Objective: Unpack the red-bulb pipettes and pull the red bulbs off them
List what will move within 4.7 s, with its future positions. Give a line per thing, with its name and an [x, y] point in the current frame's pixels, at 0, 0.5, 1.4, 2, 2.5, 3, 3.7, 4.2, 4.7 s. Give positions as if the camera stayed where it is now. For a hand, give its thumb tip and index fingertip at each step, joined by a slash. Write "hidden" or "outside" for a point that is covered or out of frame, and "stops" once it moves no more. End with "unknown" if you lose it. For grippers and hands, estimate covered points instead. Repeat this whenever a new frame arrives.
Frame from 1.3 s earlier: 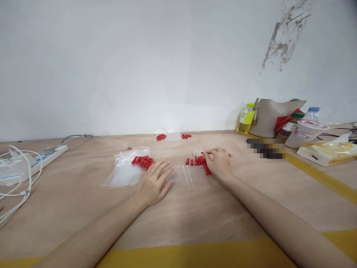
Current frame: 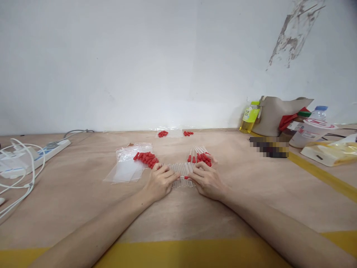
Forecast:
clear pipette tube: [178, 177] [170, 164] hidden hidden hidden hidden hidden hidden hidden
red rubber bulb: [187, 178] [215, 157] [213, 165] hidden hidden hidden hidden hidden hidden
clear pipette tube: hidden hidden hidden hidden [202, 151] [181, 165] [177, 175] [178, 177] [158, 158]
red rubber bulb: hidden hidden hidden hidden [210, 156] [195, 164] [188, 176] [189, 178] [213, 152]
left hand: [176, 176]/[178, 176] [165, 169]/[173, 162] [183, 195]/[183, 168] [175, 185]/[181, 169] [169, 174]/[174, 162] [171, 171]/[174, 158] [175, 173]/[177, 174] [175, 175]/[177, 177] [154, 163]/[158, 160]
right hand: [193, 176]/[190, 179] [216, 160]/[213, 157] [212, 164]/[215, 165] [214, 159]/[215, 163] [209, 154]/[208, 155] [201, 164]/[197, 163] [189, 176]/[189, 175] [191, 178]/[192, 180] [213, 155]/[212, 155]

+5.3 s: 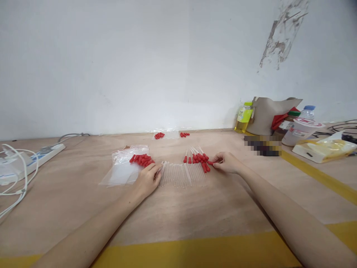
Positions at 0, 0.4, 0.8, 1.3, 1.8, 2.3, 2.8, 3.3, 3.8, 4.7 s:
clear pipette tube: hidden hidden hidden [196, 153] [178, 161] [175, 175] [158, 165] [166, 167] hidden hidden
red rubber bulb: hidden hidden hidden [203, 158] [190, 164] [186, 174] [206, 153] [213, 158] [211, 161] hidden
left hand: [161, 170]/[164, 166] [168, 181]/[167, 168] [164, 186]/[171, 173] [164, 185]/[165, 163] [168, 172]/[173, 162] [173, 174]/[174, 175] [153, 168]/[159, 165] [166, 171]/[173, 166] [178, 187]/[180, 173] [183, 183]/[179, 164]
right hand: [214, 165]/[211, 164] [207, 163]/[210, 161] [210, 156]/[211, 160] [201, 156]/[201, 156] [195, 167]/[191, 165] [185, 175]/[184, 174] [205, 157]/[202, 156] [213, 161]/[216, 161] [211, 161]/[214, 164] [204, 156]/[203, 156]

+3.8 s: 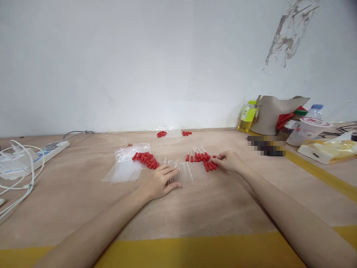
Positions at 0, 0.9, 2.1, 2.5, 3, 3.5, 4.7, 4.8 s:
clear pipette tube: hidden [200, 152] [178, 176] [179, 178] [168, 160] [175, 166] hidden hidden
red rubber bulb: hidden [206, 156] [189, 176] [189, 178] [213, 153] [215, 160] hidden hidden
clear pipette tube: hidden hidden hidden hidden hidden hidden [203, 139] [194, 144]
left hand: [180, 185]/[182, 171] [185, 182]/[181, 163] [178, 174]/[179, 176] [179, 176]/[180, 177] [162, 166]/[168, 158] [175, 170]/[179, 170] [191, 178]/[189, 158] [181, 166]/[179, 152]
right hand: [213, 160]/[216, 163] [206, 154]/[206, 154] [189, 176]/[189, 177] [191, 179]/[192, 182] [214, 153]/[211, 152] [214, 163]/[217, 163] [212, 149]/[212, 151] [208, 152]/[209, 153]

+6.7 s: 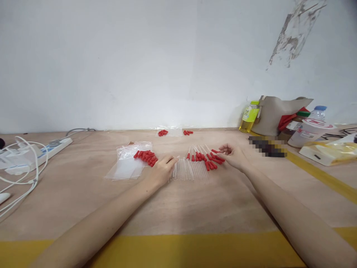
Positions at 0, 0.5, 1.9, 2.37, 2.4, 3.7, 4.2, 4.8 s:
red rubber bulb: [215, 151] [217, 160] hidden hidden hidden hidden hidden hidden
clear pipette tube: hidden hidden [188, 162] [183, 174] [183, 175] [182, 164] hidden hidden
red rubber bulb: hidden hidden [202, 165] [193, 174] [193, 175] [216, 156] hidden hidden
left hand: [173, 163]/[179, 162] [186, 176]/[184, 171] [177, 171]/[179, 158] [182, 174]/[182, 175] [182, 174]/[182, 175] [181, 171]/[185, 164] [185, 183]/[185, 158] [183, 180]/[184, 161]
right hand: [217, 154]/[218, 151] [216, 161]/[217, 163] [200, 165]/[201, 166] [193, 175]/[194, 173] [193, 176]/[194, 175] [217, 157]/[217, 158] [217, 154]/[216, 156] [208, 149]/[213, 155]

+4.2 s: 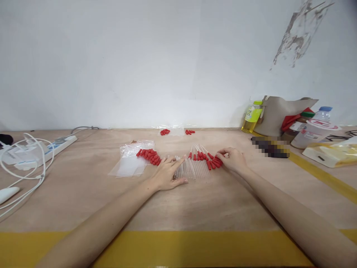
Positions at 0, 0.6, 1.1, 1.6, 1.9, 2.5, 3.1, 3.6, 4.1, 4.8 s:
clear pipette tube: hidden [206, 144] [185, 170] [184, 173] [186, 171] [179, 155] [181, 164] hidden hidden hidden
red rubber bulb: hidden [214, 151] [195, 170] [193, 173] [195, 171] [221, 151] [218, 158] hidden hidden hidden
clear pipette tube: hidden hidden hidden hidden hidden hidden hidden hidden [201, 143] [185, 171]
red rubber bulb: hidden hidden hidden hidden hidden hidden hidden hidden [209, 150] [196, 172]
left hand: [187, 181]/[187, 157] [185, 178]/[186, 160] [184, 172]/[187, 168] [184, 172]/[184, 174] [185, 171]/[185, 173] [175, 160]/[182, 155] [188, 176]/[187, 165] [187, 182]/[186, 163] [186, 177]/[179, 152] [185, 170]/[187, 171]
right hand: [218, 154]/[218, 155] [210, 148]/[214, 154] [196, 171]/[193, 169] [196, 172]/[196, 174] [200, 170]/[196, 172] [223, 153]/[221, 149] [218, 156]/[220, 158] [206, 155]/[209, 156] [207, 149]/[208, 152] [196, 175]/[194, 169]

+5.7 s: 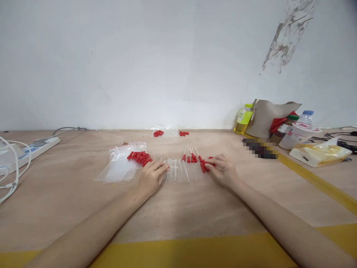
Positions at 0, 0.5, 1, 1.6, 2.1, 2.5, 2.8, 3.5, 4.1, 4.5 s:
clear pipette tube: [170, 167] [175, 159] [178, 167] hidden hidden hidden hidden hidden hidden hidden
red rubber bulb: [207, 163] [214, 154] [214, 159] [212, 159] hidden hidden hidden hidden hidden hidden
clear pipette tube: hidden hidden hidden hidden hidden [197, 149] [186, 159] [179, 179] [183, 180] [157, 155]
red rubber bulb: hidden hidden hidden hidden hidden [201, 156] [200, 163] [190, 180] [192, 182] [220, 150]
left hand: [167, 169]/[172, 168] [170, 164]/[176, 160] [181, 172]/[183, 168] [184, 190]/[185, 170] [181, 180]/[184, 170] [179, 174]/[179, 162] [175, 169]/[174, 155] [179, 176]/[181, 178] [180, 178]/[182, 180] [153, 158]/[155, 161]
right hand: [207, 165]/[204, 164] [215, 157]/[215, 154] [212, 160]/[211, 160] [214, 158]/[212, 161] [201, 155]/[204, 161] [199, 153]/[203, 154] [198, 163]/[197, 163] [190, 180]/[192, 180] [194, 183]/[195, 185] [221, 152]/[219, 152]

